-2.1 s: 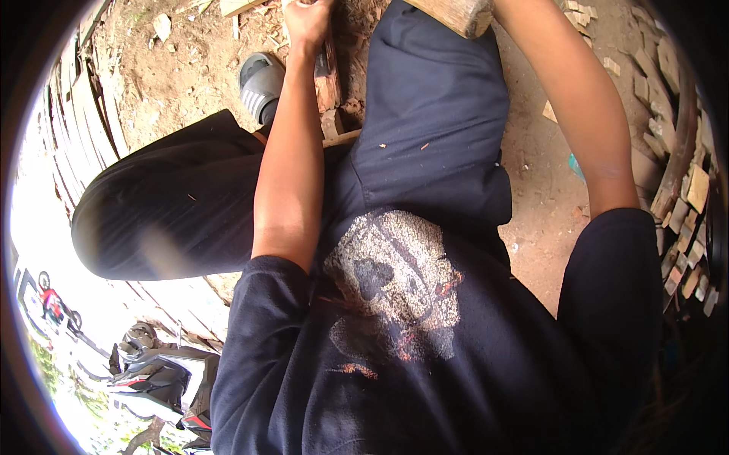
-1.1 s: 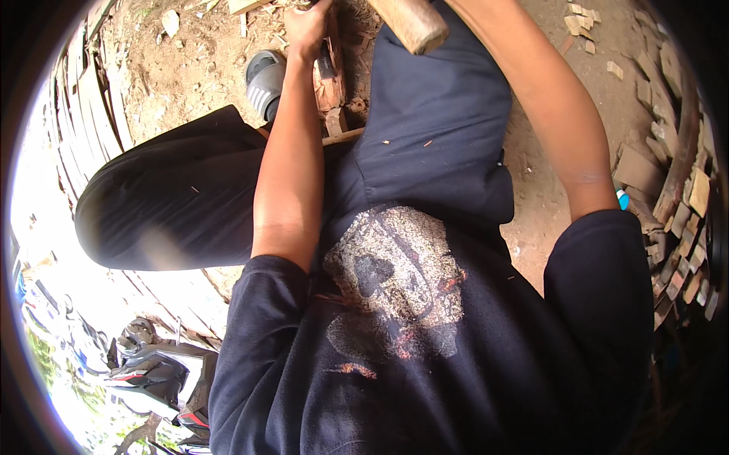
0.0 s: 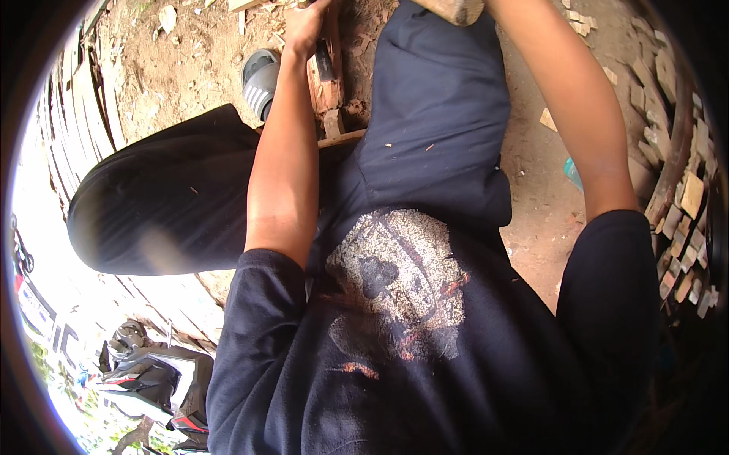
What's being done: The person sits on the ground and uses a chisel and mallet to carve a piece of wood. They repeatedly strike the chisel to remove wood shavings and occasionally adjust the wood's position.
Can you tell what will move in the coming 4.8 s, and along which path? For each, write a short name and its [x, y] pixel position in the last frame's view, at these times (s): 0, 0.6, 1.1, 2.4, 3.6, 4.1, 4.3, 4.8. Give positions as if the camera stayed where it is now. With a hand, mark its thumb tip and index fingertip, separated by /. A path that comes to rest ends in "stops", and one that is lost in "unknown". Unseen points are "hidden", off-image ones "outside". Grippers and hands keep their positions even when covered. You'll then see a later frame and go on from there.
hatchet with wooden handle: [451, 8] [404, 18] [436, 4] [407, 16] [371, 34] stops
chisel with frayed handle: [321, 50] [322, 49] [325, 51] [327, 60] [320, 34] [329, 38] [328, 41] [325, 35]
left hand: outside [331, 4]/[337, 2] [344, 0]/outside [342, 17]/[343, 18] outside/[337, 3] outside outside outside
right hand: outside outside outside [350, 3]/outside [348, 23]/[343, 26] [341, 12]/[337, 18] stops

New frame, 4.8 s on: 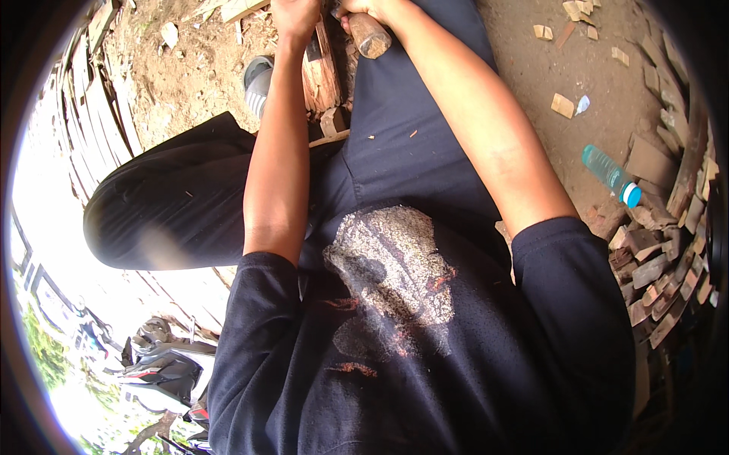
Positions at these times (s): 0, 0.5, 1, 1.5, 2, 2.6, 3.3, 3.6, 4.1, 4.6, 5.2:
hatchet with wooden handle: [366, 31] [367, 30] [440, 24] [486, 27] outside outside outside outside outside outside outside
chisel with frayed handle: [312, 36] [319, 37] [342, 34] [363, 33] [374, 25] [378, 19] [373, 17] [370, 16] stops
left hand: outside outside outside [391, 6]/[377, 1] [396, 4]/[388, 3] outside/[391, 0] outside outside outside outside outside
right hand: [330, 7]/[329, 14] [331, 2]/[331, 10] outside outside outside outside outside outside outside outside outside

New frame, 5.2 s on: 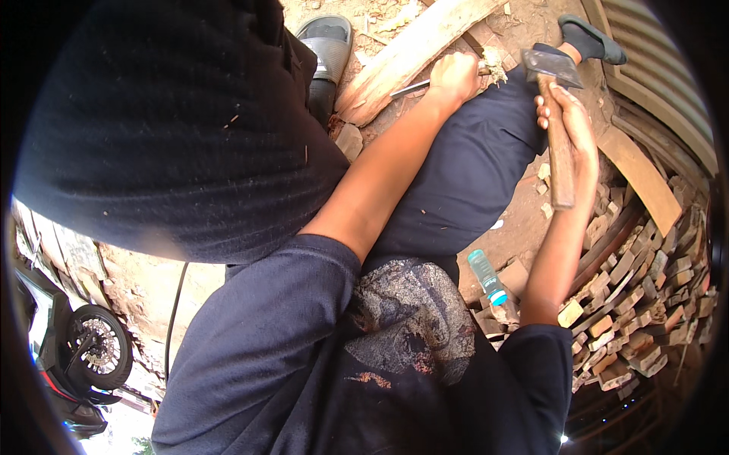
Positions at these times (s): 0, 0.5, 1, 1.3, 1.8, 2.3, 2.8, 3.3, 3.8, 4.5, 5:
hatchet with wooden handle: [556, 123] [540, 114] [542, 125] [549, 123] [544, 125] [539, 119] [539, 125] [551, 119] [542, 119] [483, 112] [488, 130]
chisel with frayed handle: [445, 78] [445, 79] [438, 86] [441, 91] [443, 90] [438, 86] [437, 86] [437, 87] [434, 92] [427, 68] [420, 92]
left hand: [475, 76]/[467, 70] [474, 73]/[465, 68] [467, 78]/[458, 70] [473, 90]/[466, 81] [476, 90]/[469, 83] [471, 85]/[463, 77] [469, 85]/[461, 79] [466, 85]/[460, 80] [462, 93]/[455, 89] [443, 77]/[431, 70] [434, 104]/[421, 92]
right hand: [547, 82]/[539, 85] [540, 73]/[532, 75] [526, 85]/[521, 89] [546, 86]/[535, 84] [535, 89]/[526, 88] [534, 82]/[525, 80] [526, 89]/[519, 91] [536, 80]/[529, 82] [533, 87]/[525, 86] [485, 84]/[478, 89] [479, 102]/[472, 107]

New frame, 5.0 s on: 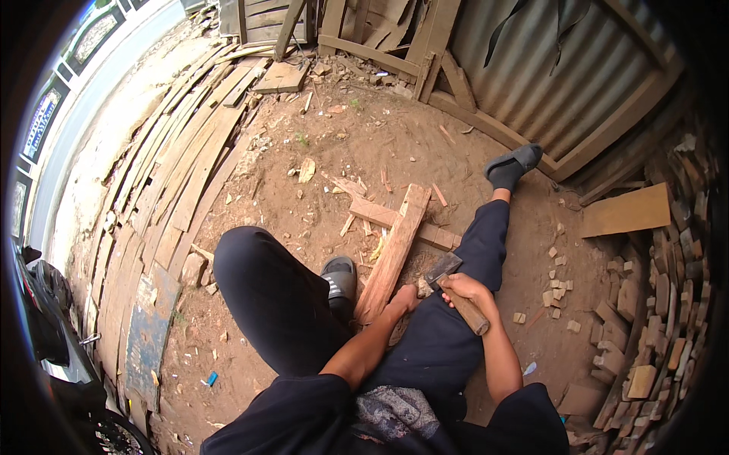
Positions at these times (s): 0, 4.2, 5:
hatchet with wooden handle: [458, 296] [431, 291] [429, 294]
chisel with frayed handle: [415, 293] [393, 306] [393, 306]
left hand: [426, 298]/[416, 293] [370, 99]/[378, 87] [388, 249]/[366, 255]
right hand: [442, 280]/[441, 287] [426, 281]/[423, 288] [423, 280]/[420, 288]

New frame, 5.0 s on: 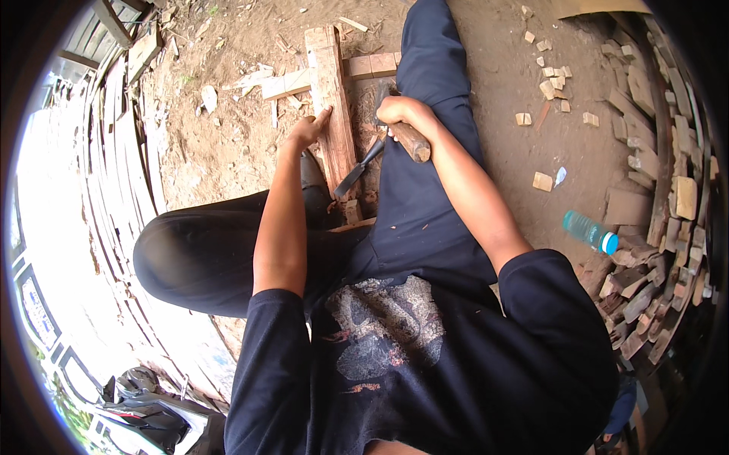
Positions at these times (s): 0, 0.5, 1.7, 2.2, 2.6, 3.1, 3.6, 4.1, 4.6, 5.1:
hatchet with wooden handle: [401, 130] [399, 129] [402, 130] [400, 130] [399, 130] [401, 120] [405, 109] [409, 112] [419, 112] [423, 114]
chisel with frayed handle: [362, 165] [362, 165] [362, 165] [362, 165] [362, 165] [378, 141] [370, 134] [313, 112] [330, 134] [333, 132]
reddish wooden beam: [333, 109] [331, 109] [330, 139] stops
left hand: [328, 108]/[316, 126] [329, 108]/[313, 126] [327, 116]/[311, 112] [328, 114]/[323, 115] [329, 114]/[324, 112] [387, 135]/[372, 128] [383, 140]/[368, 131] [329, 88]/[312, 88] [358, 93]/[341, 87] [362, 93]/[349, 87]
right hand: [385, 118]/[387, 128] [385, 118]/[387, 129] [384, 117]/[387, 129] [384, 117]/[386, 129] [383, 116]/[386, 128] [376, 110]/[378, 120] [380, 94]/[380, 100] stops

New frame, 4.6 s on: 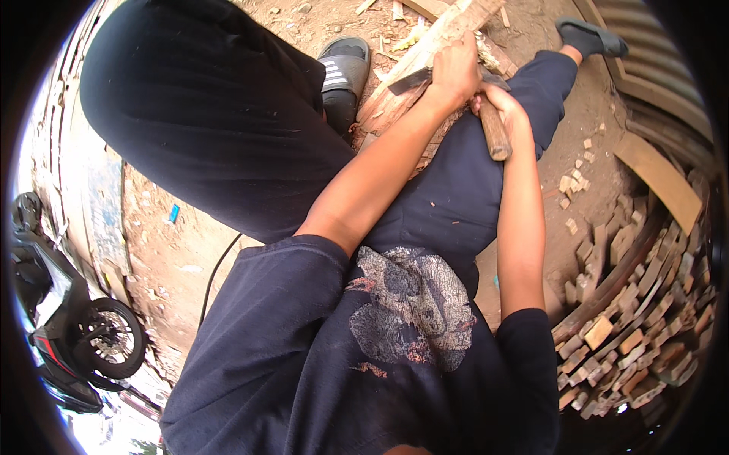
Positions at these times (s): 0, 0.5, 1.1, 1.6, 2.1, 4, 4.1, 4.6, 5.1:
hatchet with wooden handle: [491, 119] [497, 125] [504, 127] [540, 84] [527, 64] [526, 67] [527, 64] [508, 63] [516, 71]
chisel with frayed handle: [439, 72] [445, 74] [426, 55] [430, 54] [421, 55] [416, 55] stops
left hand: [474, 63]/[468, 46] [480, 68]/[475, 53] [467, 47]/[452, 36] [468, 48]/[454, 39] [463, 45]/[449, 37] [451, 46]/[439, 45] [451, 45]/[438, 45] [446, 43]/[434, 43] [445, 42]/[431, 45]
right hand: [472, 85]/[472, 88] [477, 82]/[474, 87] [485, 92]/[482, 98] [518, 35]/[510, 47] [494, 19]/[494, 32] [491, 17]/[491, 30] [493, 15]/[492, 26] [481, 10]/[481, 21] [480, 24]/[480, 34]

